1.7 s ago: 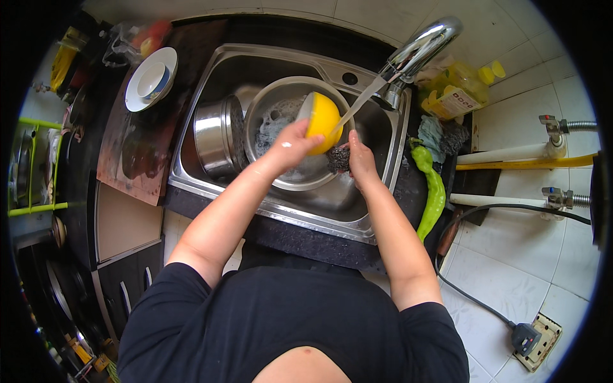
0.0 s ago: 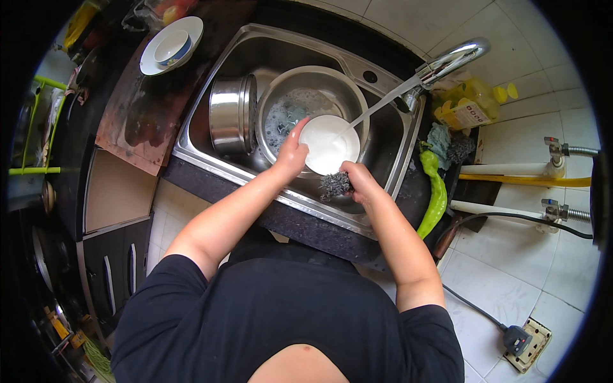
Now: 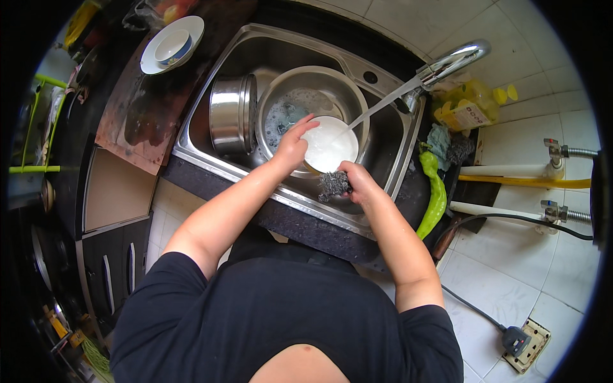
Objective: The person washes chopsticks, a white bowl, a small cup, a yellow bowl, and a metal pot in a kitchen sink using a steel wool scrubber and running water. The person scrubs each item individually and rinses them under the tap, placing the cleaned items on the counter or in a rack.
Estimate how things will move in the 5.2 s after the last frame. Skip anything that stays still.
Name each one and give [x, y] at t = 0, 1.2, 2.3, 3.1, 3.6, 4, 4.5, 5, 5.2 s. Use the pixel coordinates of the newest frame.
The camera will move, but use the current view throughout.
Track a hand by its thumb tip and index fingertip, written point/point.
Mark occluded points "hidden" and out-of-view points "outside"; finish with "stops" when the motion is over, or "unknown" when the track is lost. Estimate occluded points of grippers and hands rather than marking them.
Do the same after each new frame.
yellow bowl with white inside: [329, 145] [335, 130] [320, 130] [167, 39] stops
steel wool scrubber: [333, 184] [332, 171] [336, 164] [336, 164] [336, 164] [336, 164] [336, 164] [375, 165] [366, 177]
perforated metal steamer pot: [233, 115] [233, 115] [233, 115] [226, 103] [235, 113] [255, 112] [306, 131] [312, 116] [312, 116]
orange striped bowl: hidden hidden hidden [210, 121] [228, 120] [263, 117] [280, 115] [333, 180] [392, 170]
left hand: [305, 139]/[307, 119] [323, 137]/[326, 132] [299, 124]/[302, 120] [159, 55]/[168, 55] [180, 77]/[175, 71] [247, 124]/[243, 132] [255, 127]/[262, 119] [309, 179]/[312, 177] [374, 171]/[374, 159]
right hand: [340, 166]/[332, 168] [353, 149]/[357, 139] [334, 149]/[352, 124] [218, 119]/[249, 87] [270, 113]/[292, 94] [305, 130]/[331, 111] [336, 152]/[341, 157] [402, 163]/[406, 155] [454, 146]/[454, 138]

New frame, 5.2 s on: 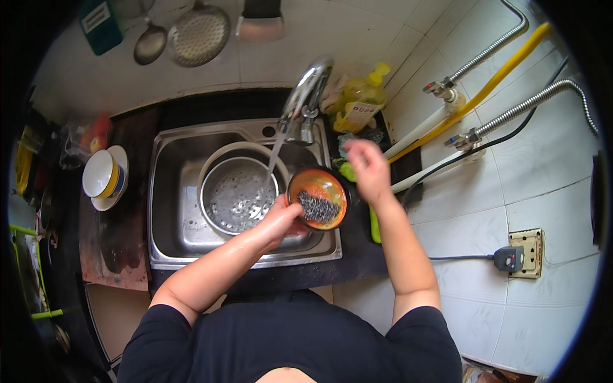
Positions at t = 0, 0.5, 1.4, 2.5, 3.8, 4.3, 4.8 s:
steel wool scrubber: [318, 207] [337, 116] [266, 209] hidden [244, 204] [285, 164] hidden
orange striped bowl: [317, 199] [361, 105] [265, 196] [241, 193] [223, 198] [233, 182] [234, 189]
left hand: [301, 210]/[299, 199] [354, 110]/[344, 105] [247, 194]/[242, 188] [228, 202]/[223, 193] [208, 193]/[228, 184] [216, 184]/[222, 172] [245, 204]/[246, 194]
right hand: [352, 152]/[350, 145] [367, 58]/[363, 64] [273, 231]/[263, 202] [240, 221]/[236, 215] [225, 220]/[227, 205] [263, 174]/[262, 168] [228, 196]/[228, 192]

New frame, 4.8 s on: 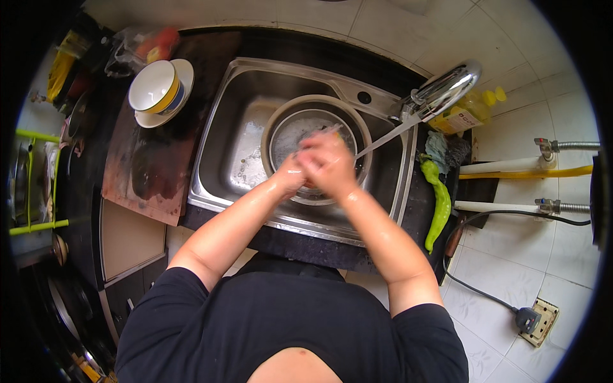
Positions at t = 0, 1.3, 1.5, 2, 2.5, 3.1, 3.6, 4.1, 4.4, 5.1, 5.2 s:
steel wool scrubber: hidden hidden hidden [358, 182] hidden hidden hidden hidden hidden [363, 203] [362, 203]
orange striped bowl: [316, 146] [324, 136] [328, 138] [338, 144] [351, 142] [329, 147] [329, 150] [339, 155] [338, 157] [344, 172] [344, 169]
left hand: [326, 167]/[327, 155] [314, 135]/[322, 129] [325, 150]/[333, 145] [303, 129]/[324, 128] [343, 146]/[340, 143] [315, 149]/[315, 141] [315, 155]/[309, 135] [322, 161]/[320, 146] [341, 152]/[334, 132] [333, 136]/[347, 145] [329, 137]/[342, 144]
right hand: [310, 153]/[311, 148] [339, 150]/[341, 140] [327, 139]/[327, 130] [373, 154]/[355, 151] [335, 171]/[338, 164] [328, 173]/[325, 163] [328, 179]/[327, 172] [318, 184]/[319, 177] [332, 189]/[332, 177] [385, 163]/[359, 156] [382, 159]/[359, 155]

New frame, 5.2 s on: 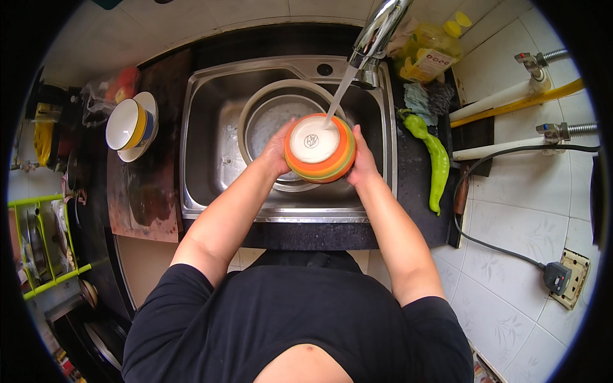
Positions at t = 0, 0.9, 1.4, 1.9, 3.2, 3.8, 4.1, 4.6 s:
yellow bowl with white inside: [126, 124] [126, 124] [126, 124] [126, 124] [126, 124] [130, 121] [138, 117] [198, 163]
steel wool scrubber: [345, 177] [329, 181] [323, 184] [317, 169] hidden hidden hidden hidden
orange striped bowl: [320, 147] [307, 144] [303, 140] [311, 127] [299, 131] [273, 126] [261, 135] [229, 175]
left hand: [295, 119]/[312, 123] [310, 178]/[313, 141] [318, 184]/[320, 159] [291, 145]/[262, 119] [287, 146]/[293, 150] [127, 123]/[117, 120] [125, 138]/[131, 132] [167, 174]/[174, 164]
right hand: [356, 126]/[332, 128] [321, 158]/[315, 153] [319, 159]/[312, 150] [324, 150]/[315, 142] [320, 144]/[326, 117] [297, 140]/[290, 113] [271, 144]/[289, 126] [224, 158]/[234, 145]

